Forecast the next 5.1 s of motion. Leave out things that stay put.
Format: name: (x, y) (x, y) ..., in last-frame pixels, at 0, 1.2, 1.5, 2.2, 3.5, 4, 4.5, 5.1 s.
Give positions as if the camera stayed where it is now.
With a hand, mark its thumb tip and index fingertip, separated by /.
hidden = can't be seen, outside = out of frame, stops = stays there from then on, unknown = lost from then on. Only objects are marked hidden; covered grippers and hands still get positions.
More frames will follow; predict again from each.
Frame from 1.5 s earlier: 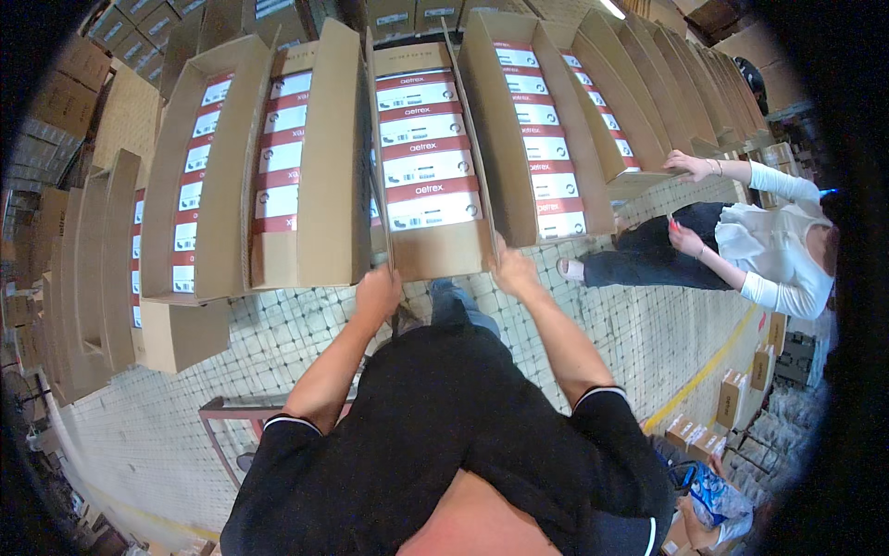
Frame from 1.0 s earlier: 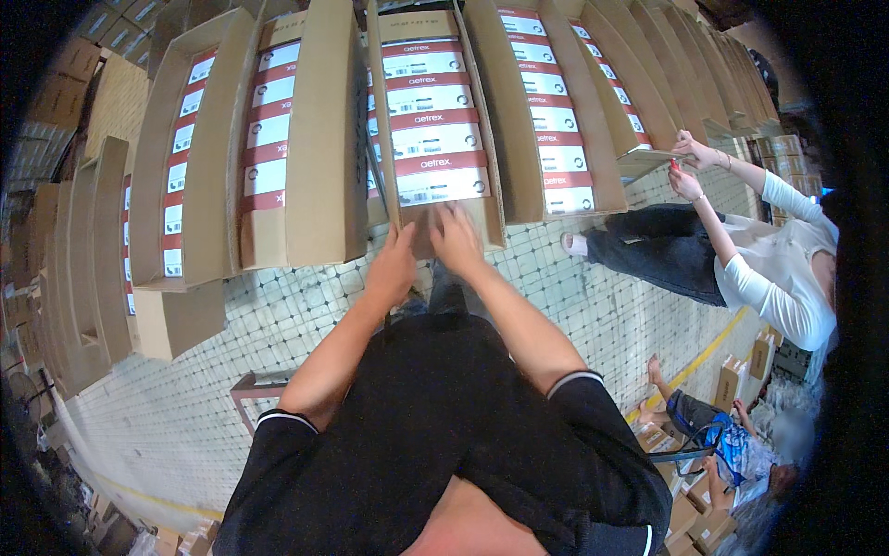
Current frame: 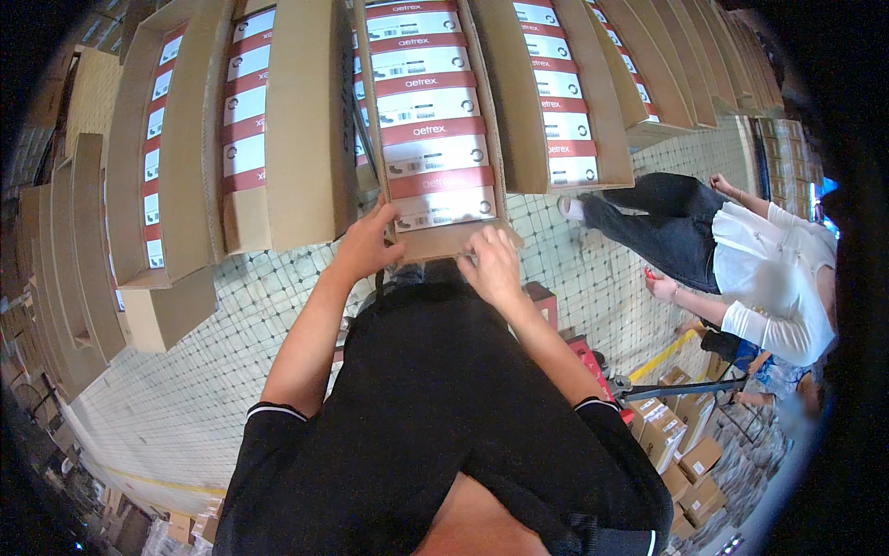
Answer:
open cardboard carton of shoe boxes: (428, 118) (427, 104) (426, 99) (421, 77) (428, 81) stops
open cardboard carton of shoe boxes: (272, 111) (272, 111) (272, 111) (272, 111) (272, 111) (292, 93) (292, 46) (284, 47)
left hand: (402, 244)/(395, 217) (403, 243)/(397, 218) (403, 250)/(401, 224) (401, 276)/(396, 249) (330, 267)/(316, 260) (252, 232)/(242, 227) (150, 56)/(150, 61) (143, 58)/(141, 64)
right hand: (464, 259)/(472, 250) (465, 251)/(472, 238) (462, 257)/(470, 235) (421, 18)/(410, 28) (341, 252)/(350, 226) (355, 225)/(366, 193) outside outside

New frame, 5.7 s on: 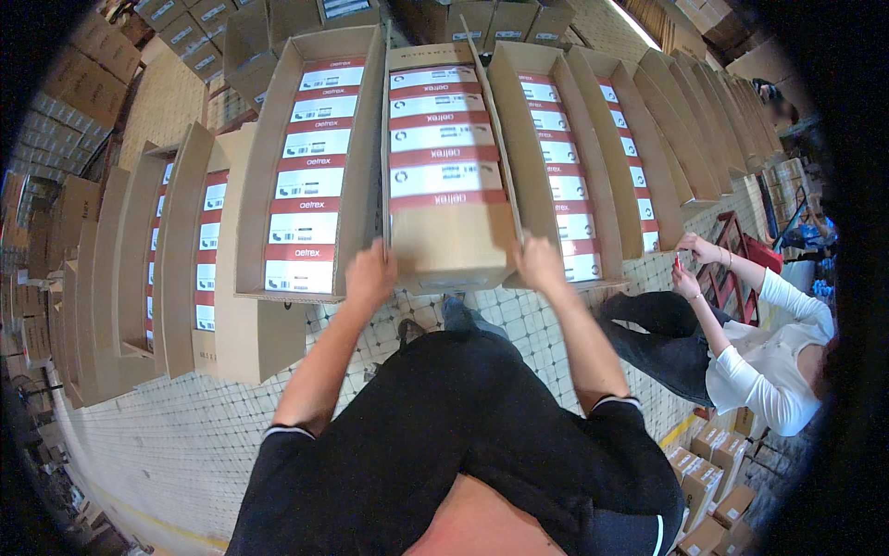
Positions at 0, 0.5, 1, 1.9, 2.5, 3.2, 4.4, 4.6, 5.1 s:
open cardboard carton of shoe boxes: (443, 156) (446, 171) (447, 175) (449, 200) (450, 192) stops
left hand: (392, 253)/(380, 245) (420, 291)/(410, 251) (403, 289)/(402, 280) (430, 309)/(412, 284) (424, 306)/(410, 286) stops
right hand: (514, 252)/(523, 240) (433, 303)/(437, 289) (461, 266)/(473, 254) (505, 282)/(521, 248) (530, 279)/(534, 250) stops

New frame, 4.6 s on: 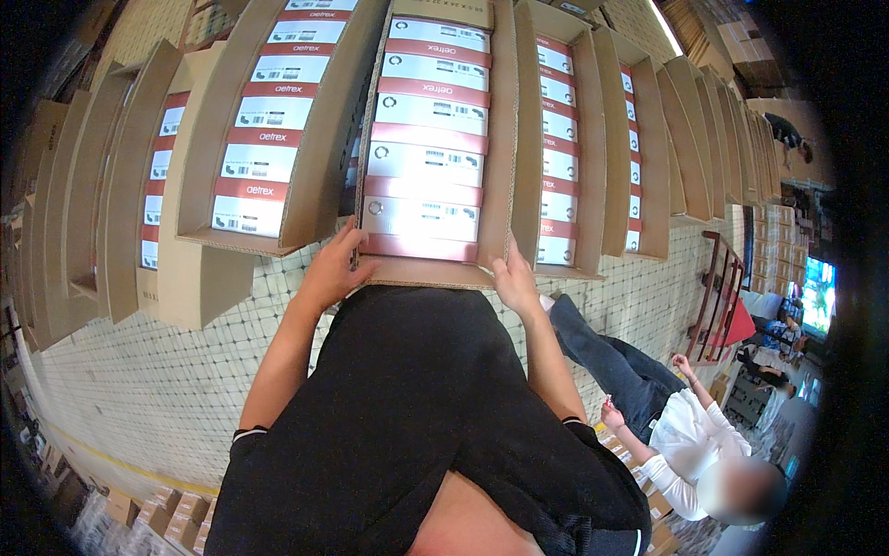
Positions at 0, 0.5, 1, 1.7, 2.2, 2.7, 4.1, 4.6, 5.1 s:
left hand: (375, 264)/(364, 241) (376, 266)/(363, 246) (373, 263)/(361, 245) (381, 237)/(373, 199) (379, 203)/(372, 168) (335, 305)/(323, 296) (332, 420)/(329, 411) (329, 407)/(327, 400) (328, 310)/(326, 301)
right hand: (496, 257)/(506, 225) (494, 259)/(506, 225) (493, 260)/(505, 228) (477, 259)/(497, 227) (476, 256)/(495, 223) (484, 233)/(496, 211) (428, 420)/(428, 414) (441, 412)/(445, 406) (486, 310)/(491, 302)

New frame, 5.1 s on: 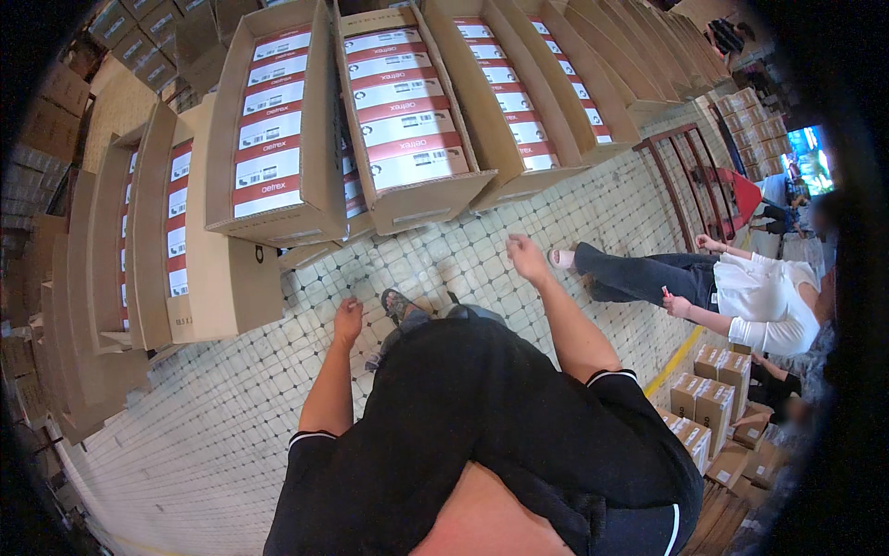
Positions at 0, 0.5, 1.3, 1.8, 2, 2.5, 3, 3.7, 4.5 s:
open cardboard carton of shoe boxes: (401, 110) (401, 110) (399, 111) (398, 105) (399, 103) (399, 105) (394, 93) stops
left hand: (362, 305)/(358, 300) (358, 228)/(355, 223) (362, 148)/(344, 134) (361, 154)/(343, 140) (360, 155)/(343, 141) (362, 158)/(346, 148) (365, 168)/(348, 150) (362, 170)/(349, 153) (361, 163)/(349, 155)
right hand: (505, 244)/(508, 240) (505, 173)/(508, 170) (441, 112)/(457, 98) (463, 112)/(464, 98) (463, 110)/(463, 98) (410, 17)/(404, 25) outside/(402, 1) (387, 3)/(385, 5) (442, 87)/(443, 76)

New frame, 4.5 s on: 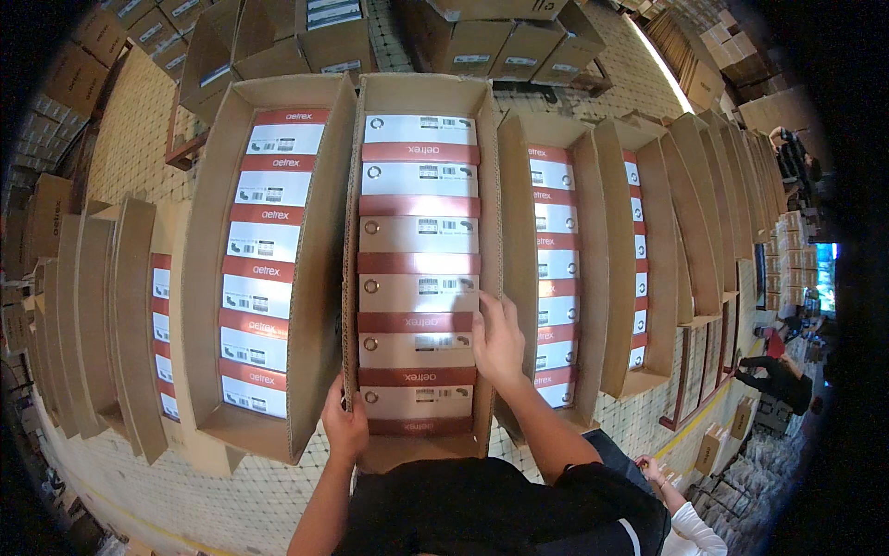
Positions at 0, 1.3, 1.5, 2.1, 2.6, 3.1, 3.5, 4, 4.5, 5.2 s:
open cardboard carton of shoe boxes: (421, 264) (419, 266) (420, 268) (421, 286) (424, 306) stops
open cardboard carton of shoe boxes: (265, 261) (265, 261) (265, 261) (265, 261) (265, 261) (265, 261) (265, 261) (265, 261) (270, 273) (279, 221)
left hand: (357, 394)/(346, 373) (355, 394)/(345, 373) (355, 391)/(345, 370) (363, 387)/(339, 359) (324, 496)/(319, 489) (297, 470)/(296, 463) (308, 472)/(304, 463) (281, 481)/(276, 474) (229, 424)/(212, 404) (154, 329)/(145, 303)
right hand: (479, 317)/(487, 294) (472, 319)/(485, 295) (472, 318)/(485, 293) (468, 350)/(484, 320) (486, 449)/(507, 430) (435, 474)/(441, 469) (417, 457)/(427, 446) (386, 442)/(389, 436) (303, 446)/(292, 417) (245, 350)/(298, 301)

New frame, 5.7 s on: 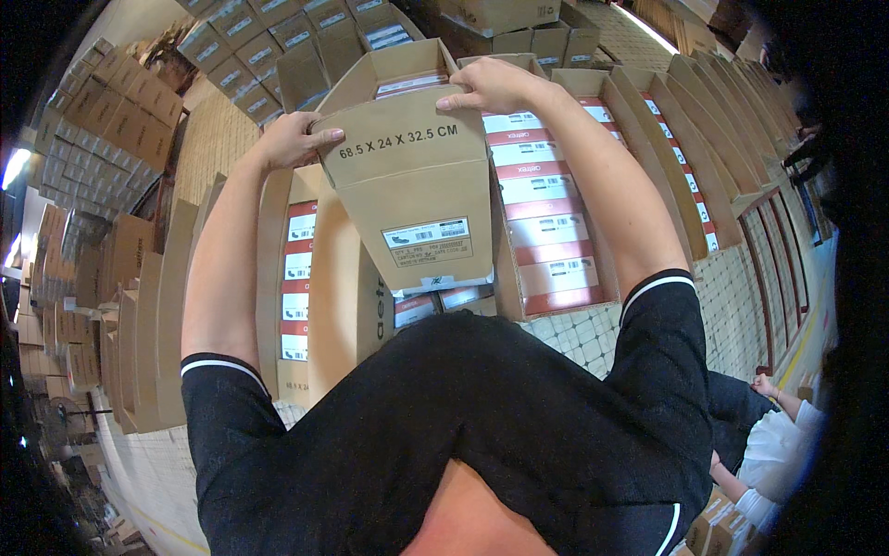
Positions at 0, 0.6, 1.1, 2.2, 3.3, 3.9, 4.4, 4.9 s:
open cardboard carton of shoe boxes: (410, 153) (430, 212) (434, 220) (432, 210) (431, 199) stops
left hand: (344, 134)/(326, 141) (397, 335)/(383, 334) (401, 337)/(399, 337) (404, 345)/(399, 336) (408, 342)/(402, 322) (411, 337)/(404, 319) (412, 340)/(405, 322) (409, 318)/(406, 301)
right hand: (439, 108)/(462, 92) (483, 322)/(497, 314) (493, 339)/(500, 315) (495, 348)/(503, 323) (485, 326)/(491, 300) (491, 323)/(494, 288) stops

